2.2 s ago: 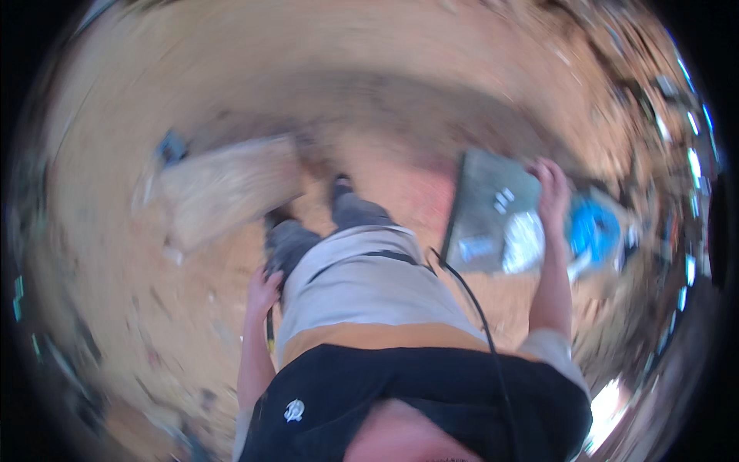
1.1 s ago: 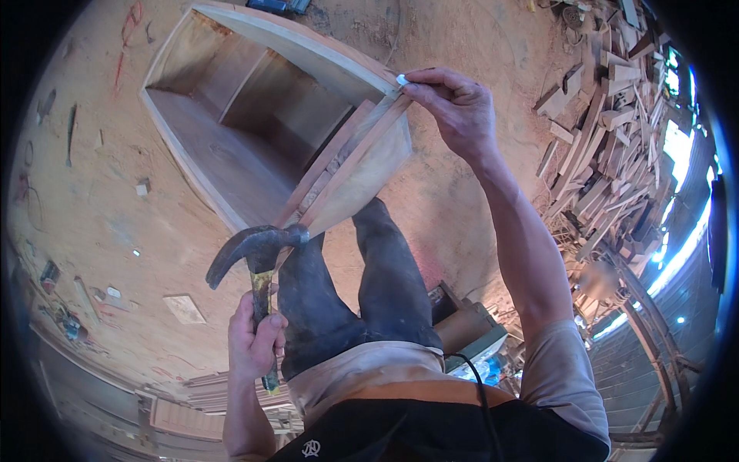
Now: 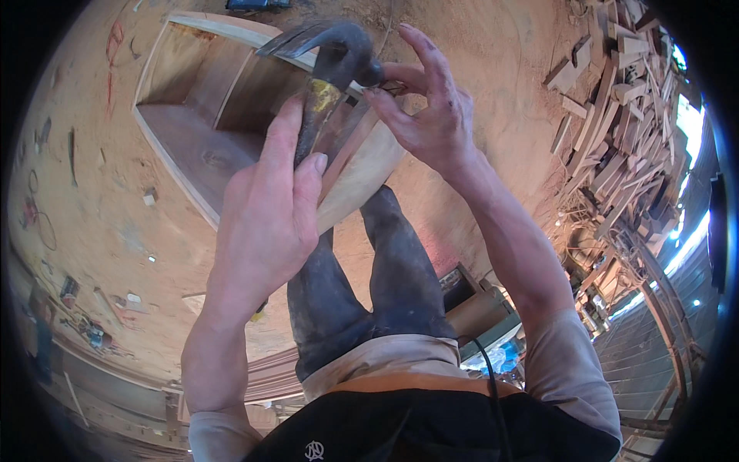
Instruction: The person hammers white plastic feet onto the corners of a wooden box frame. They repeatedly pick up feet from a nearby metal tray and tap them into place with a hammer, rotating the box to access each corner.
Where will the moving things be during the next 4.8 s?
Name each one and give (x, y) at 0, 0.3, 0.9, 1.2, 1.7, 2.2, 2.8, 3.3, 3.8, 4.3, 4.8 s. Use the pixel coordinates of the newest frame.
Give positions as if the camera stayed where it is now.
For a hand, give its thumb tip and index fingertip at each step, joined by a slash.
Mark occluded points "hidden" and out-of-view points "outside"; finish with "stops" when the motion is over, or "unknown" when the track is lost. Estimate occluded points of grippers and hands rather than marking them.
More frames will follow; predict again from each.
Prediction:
claw hammer with yellow and black handle: (312, 121) (311, 124) (285, 127) (270, 127) (295, 126) (291, 127) (176, 108) (264, 158) (218, 217) (307, 145) (272, 183)
left hand: (308, 158)/(291, 101) (309, 167)/(292, 103) (292, 166)/(270, 117) (287, 169)/(266, 126) (298, 165)/(279, 119) (293, 162)/(275, 127) (192, 139)/(189, 89) (285, 189)/(279, 173) (235, 230)/(233, 219) (313, 175)/(295, 154) (294, 202)/(285, 204)
right hand: (372, 94)/(402, 27) (369, 93)/(409, 24) (345, 142)/(388, 63) (343, 145)/(386, 63) (343, 143)/(390, 65) (342, 142)/(387, 65) (341, 144)/(383, 67) (347, 137)/(375, 64) (360, 99)/(360, 84) (352, 147)/(385, 87) (358, 135)/(380, 87)

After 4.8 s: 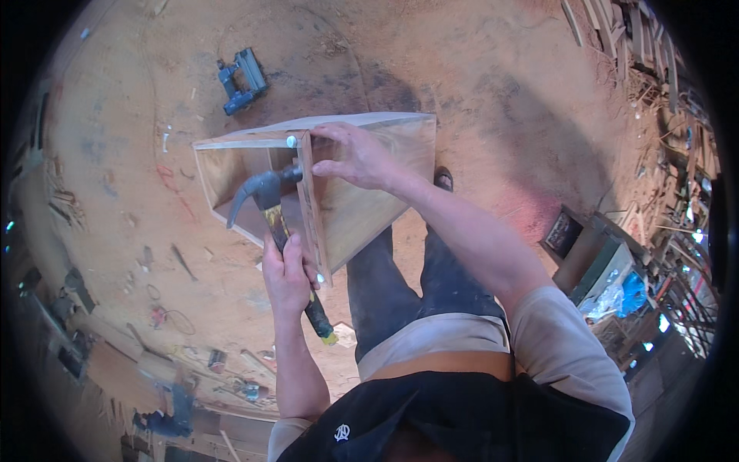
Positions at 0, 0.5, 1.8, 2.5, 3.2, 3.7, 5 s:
claw hammer with yellow and black handle: (278, 231) (412, 245) (340, 109) (495, 205) (502, 283) (424, 316) (212, 265)
white plastic foot: hidden hidden hidden hidden hidden (658, 203) (190, 145)
left hand: (293, 235)/(296, 238) (396, 283)/(388, 254) (315, 171)/(266, 135) (449, 203)/(432, 173) (512, 294)/(500, 282) (444, 324)/(430, 314) (213, 263)/(216, 256)
right hand: (317, 173)/(316, 131) (414, 262)/(402, 237) (341, 121)/(329, 109) (502, 205)/(494, 180) (615, 259)/(616, 253) (654, 208)/(656, 197) (193, 144)/(197, 134)

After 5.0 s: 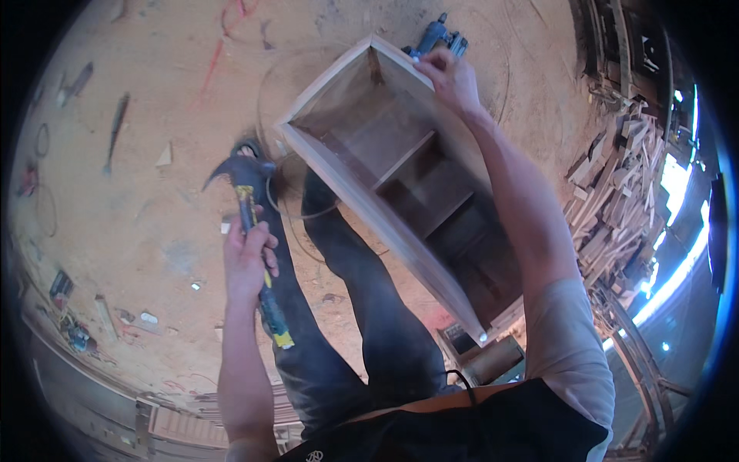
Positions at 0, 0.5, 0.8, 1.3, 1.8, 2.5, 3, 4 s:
claw hammer with yellow and black handle: (251, 225) (249, 143) (260, 129) (310, 81) (338, 52) (347, 45) (345, 49) (345, 52)
white plastic foot: (415, 60) (377, 34) (373, 34) stops
left hand: (266, 229)/(263, 214) (261, 139)/(261, 133) (273, 123)/(271, 118) (317, 81)/(310, 80) (347, 49)/(337, 48) (352, 49)/(342, 48) (351, 52)/(342, 53) (352, 56)/(345, 54)
right hand: (421, 67)/(427, 63) (381, 39)/(386, 36) (380, 38)/(386, 38) (376, 41)/(381, 38) (375, 40)/(385, 13) (373, 45)/(383, 27) (385, 66)/(394, 60) (369, 45)/(379, 44)

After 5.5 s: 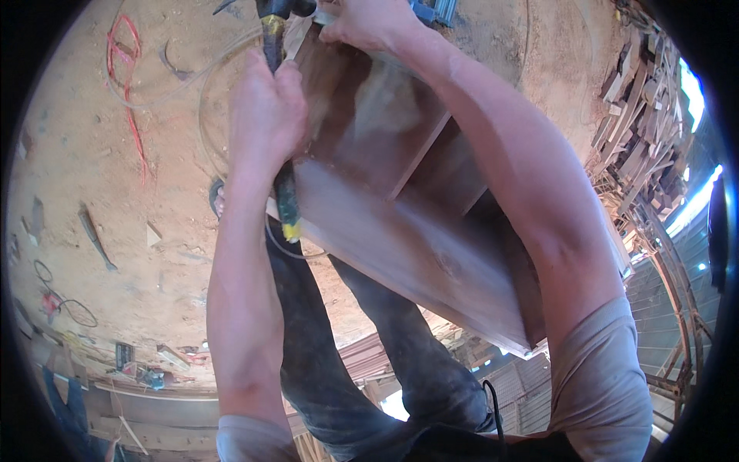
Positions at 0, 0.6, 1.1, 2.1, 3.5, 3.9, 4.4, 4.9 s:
claw hammer with yellow and black handle: (274, 64) (264, 70) (265, 72) (239, 247) (313, 415) (392, 395) (396, 389) (354, 399)
left hand: (291, 63)/(277, 69) (280, 68)/(269, 81) (280, 68)/(268, 74) (251, 249)/(249, 239) (320, 393)/(314, 396) (400, 388)/(389, 391) (407, 386)/(392, 383) (361, 397)/(354, 393)
right hand: (329, 26)/(338, 16) (331, 21)/(336, 11) (329, 27)/(326, 6) (310, 22)/(311, 9) (555, 315)/(560, 312) (559, 307)/(558, 305) (587, 307)/(590, 299) (571, 392)/(579, 382)

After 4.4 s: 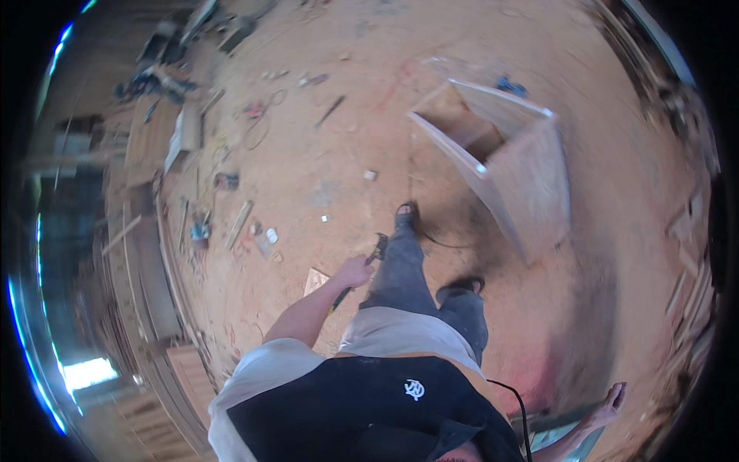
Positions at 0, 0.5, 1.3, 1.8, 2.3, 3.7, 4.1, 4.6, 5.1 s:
claw hammer with yellow and black handle: (363, 268) (340, 229) (377, 177) (384, 160) (393, 126) (394, 114) stops
white plastic foot: hidden (508, 132) (417, 109) (415, 113) stops
left hand: (373, 268)/(365, 265) (348, 223)/(344, 228) (383, 175)/(382, 178) (390, 158)/(388, 162) (396, 123)/(395, 128) (398, 112)/(397, 118) stops
right hand: (620, 387)/(626, 382) (505, 138)/(510, 131) (416, 110)/(419, 107) (416, 112)/(418, 112) (413, 115)/(415, 113) (412, 123)/(419, 107) (413, 124)/(421, 118) (412, 115)/(417, 118) (411, 116)/(417, 118)

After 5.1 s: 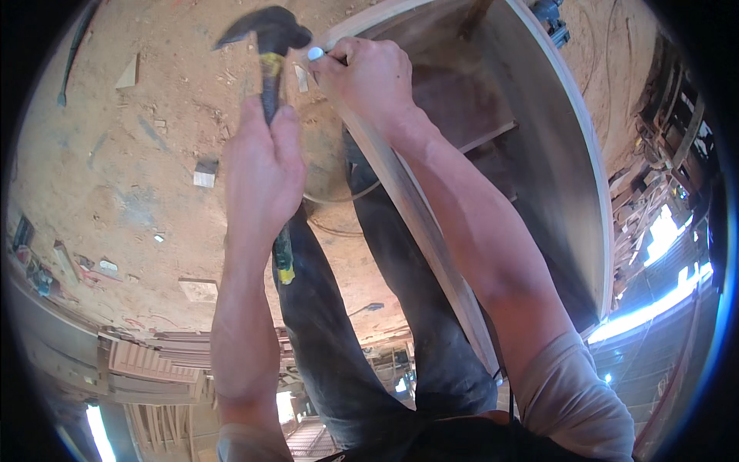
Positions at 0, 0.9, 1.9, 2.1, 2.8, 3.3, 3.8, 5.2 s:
claw hammer with yellow and black handle: (271, 102) (247, 121) (228, 294) (208, 324) (196, 342) (274, 405) (362, 383) (359, 348)
left hand: (286, 108)/(273, 119) (285, 112)/(277, 123) (239, 295)/(241, 302) (219, 325)/(220, 330) (208, 331)/(204, 335) (290, 379)/(280, 388) (373, 377)/(361, 379) (370, 344)/(365, 348)
right hand: (316, 62)/(331, 62) (332, 113)/(336, 73) (316, 68)/(322, 55) (323, 60)/(324, 48) (466, 430)/(482, 425) (477, 365)/(483, 366) (481, 358)/(483, 357) (451, 253)/(451, 237)

